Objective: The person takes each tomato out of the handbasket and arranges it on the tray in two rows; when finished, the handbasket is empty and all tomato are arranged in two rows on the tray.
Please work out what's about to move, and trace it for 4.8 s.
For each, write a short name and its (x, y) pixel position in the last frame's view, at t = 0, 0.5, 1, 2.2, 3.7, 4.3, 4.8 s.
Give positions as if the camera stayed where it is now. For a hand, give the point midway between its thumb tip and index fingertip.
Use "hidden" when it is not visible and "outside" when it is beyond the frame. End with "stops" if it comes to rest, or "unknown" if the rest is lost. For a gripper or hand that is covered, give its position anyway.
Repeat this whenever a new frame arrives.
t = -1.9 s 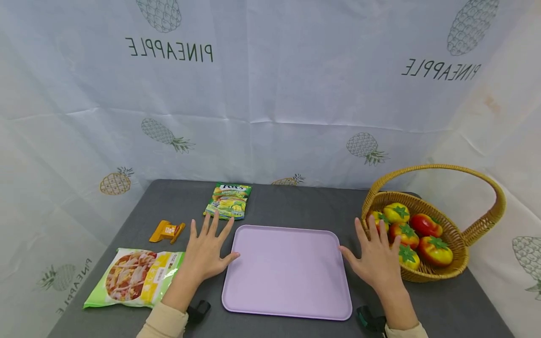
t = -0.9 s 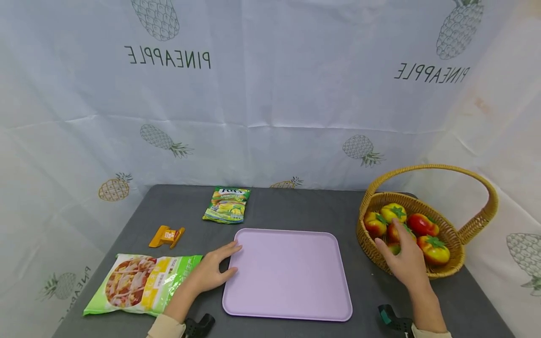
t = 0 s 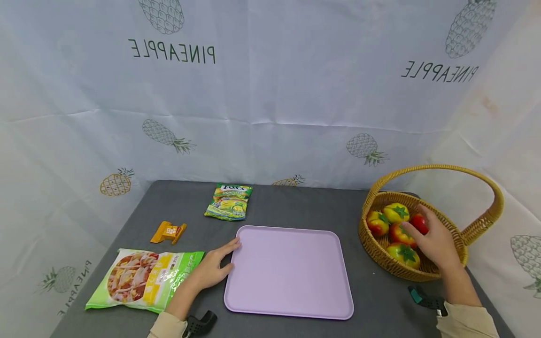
yellow tomato with green top: (396, 214) (396, 214) (396, 214) (395, 213) (410, 205) (412, 219) (390, 230)
right hand: (416, 215) (418, 208) (412, 207) (402, 212) (417, 203) (421, 215) (397, 228)

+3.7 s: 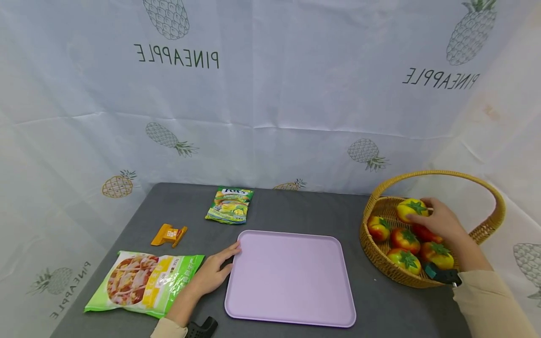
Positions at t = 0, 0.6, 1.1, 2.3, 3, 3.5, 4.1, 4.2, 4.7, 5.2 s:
yellow tomato with green top: (412, 210) (414, 224) (391, 235) (299, 239) (271, 239) (264, 240) stops
right hand: (418, 208) (423, 221) (398, 233) (301, 239) (272, 239) (265, 239) (263, 237) (262, 237) (261, 237) (266, 236)

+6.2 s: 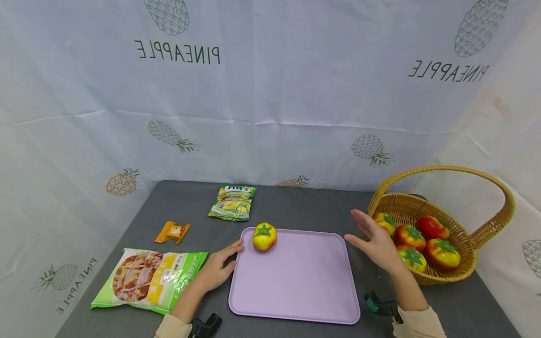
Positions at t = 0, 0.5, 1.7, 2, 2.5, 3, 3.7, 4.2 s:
yellow-red tomato with green top: (384, 225) (384, 225) (384, 225) (383, 225) (384, 222) (391, 214) (388, 220) (354, 232)
right hand: (351, 225) (399, 213) (388, 218) (384, 222) (385, 220) (390, 212) (391, 216) (357, 230)

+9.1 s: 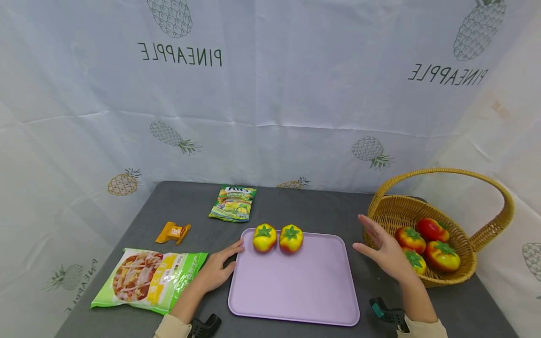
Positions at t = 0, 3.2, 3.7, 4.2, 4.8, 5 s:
red-yellow tomato with green top: (432, 231) (426, 228) (426, 226) (427, 217) (416, 220) (409, 225)
right hand: (361, 232) (434, 228) (433, 227) (430, 216) (420, 219) (412, 223)

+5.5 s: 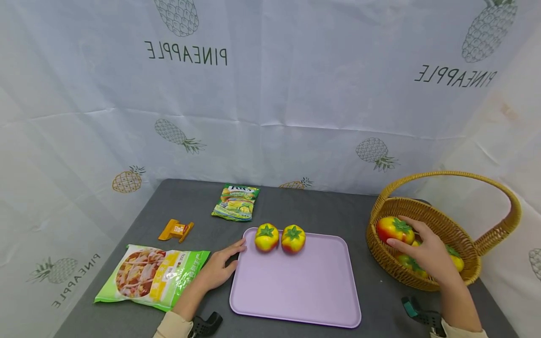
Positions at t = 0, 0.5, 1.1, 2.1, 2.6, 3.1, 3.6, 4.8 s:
red-yellow tomato with green top: (395, 232) (363, 238) (328, 241) (322, 242) stops
right hand: (399, 229) (364, 237) (326, 240) (320, 240) (320, 242) (323, 241) (349, 239) (425, 225)

